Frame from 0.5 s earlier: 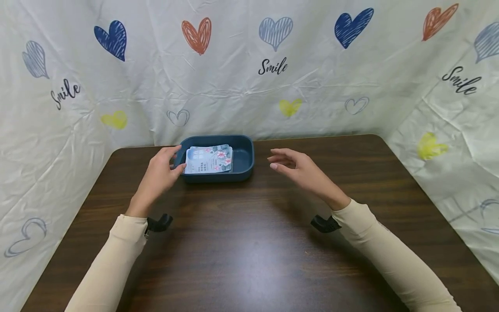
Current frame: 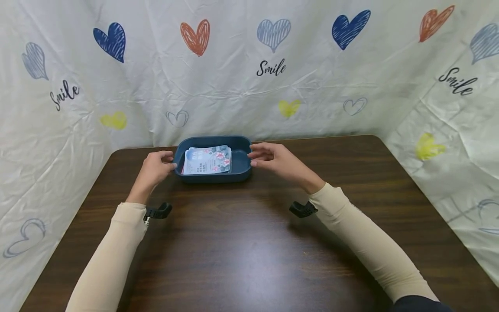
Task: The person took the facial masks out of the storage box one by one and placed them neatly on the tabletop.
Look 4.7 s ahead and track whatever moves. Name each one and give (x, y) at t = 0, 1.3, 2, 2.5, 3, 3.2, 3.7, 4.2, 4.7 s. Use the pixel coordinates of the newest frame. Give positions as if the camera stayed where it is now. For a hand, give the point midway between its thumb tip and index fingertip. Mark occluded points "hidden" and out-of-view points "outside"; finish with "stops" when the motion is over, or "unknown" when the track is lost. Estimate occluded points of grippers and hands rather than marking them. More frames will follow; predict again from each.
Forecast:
blue floral facial mask packet: (207, 159) (207, 159) (205, 160) (203, 158) (210, 153) (218, 148) (244, 142) (271, 143) (282, 148)
right hand: (257, 155) (230, 147) (228, 152) (224, 153) (234, 144) (242, 140) (269, 135) (295, 137) (305, 142)

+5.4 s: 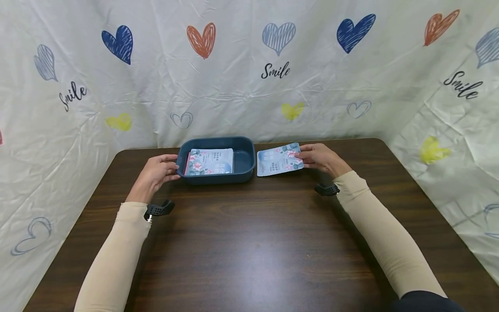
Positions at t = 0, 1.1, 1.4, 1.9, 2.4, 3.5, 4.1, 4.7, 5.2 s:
right hand: (304, 152) (280, 143) (269, 140) (256, 139) (243, 142) (233, 148) (232, 151) (229, 154) (227, 151)

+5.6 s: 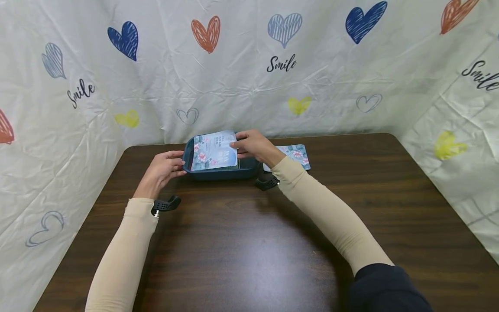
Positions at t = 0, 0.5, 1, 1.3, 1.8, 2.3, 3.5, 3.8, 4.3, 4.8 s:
blue floral facial mask packet: (215, 150) (235, 145) (258, 142) (271, 142) (290, 146) (310, 146) (333, 154) stops
right hand: (238, 140) (261, 134) (285, 135) (298, 136) (318, 139) (340, 139) (365, 147) stops

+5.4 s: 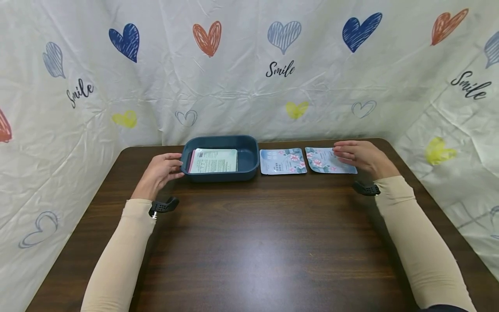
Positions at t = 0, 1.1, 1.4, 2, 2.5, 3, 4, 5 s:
right hand: (343, 146) (303, 140) (288, 137) (267, 134) (252, 136) (243, 137) (236, 145) (234, 146)

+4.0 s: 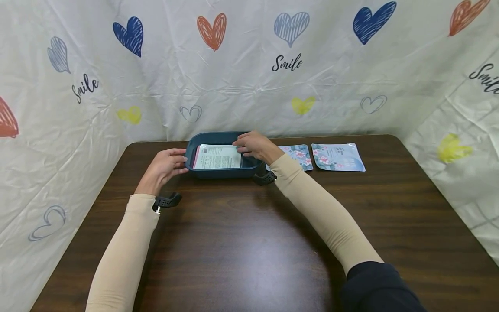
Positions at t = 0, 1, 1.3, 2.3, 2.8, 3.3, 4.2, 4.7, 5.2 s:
pale green facial mask packet: (219, 157) (218, 157) (218, 156) (215, 154) (218, 153) (221, 150) (247, 146) (263, 153) (276, 159)
right hand: (241, 142) (239, 142) (239, 144) (232, 149) (234, 149) (241, 142) (270, 137) (286, 144) (301, 151)

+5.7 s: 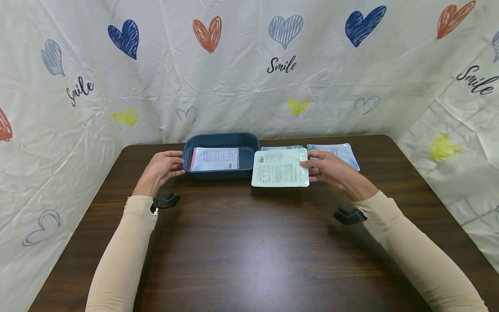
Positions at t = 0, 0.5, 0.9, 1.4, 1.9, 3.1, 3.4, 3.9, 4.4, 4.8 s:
pale green facial mask packet: (281, 167) (288, 177) (290, 185) (288, 190) stops
right hand: (305, 160) (314, 168) (314, 176) (314, 184) (321, 176) (275, 150) (268, 146) (257, 143) (248, 142) (244, 143)

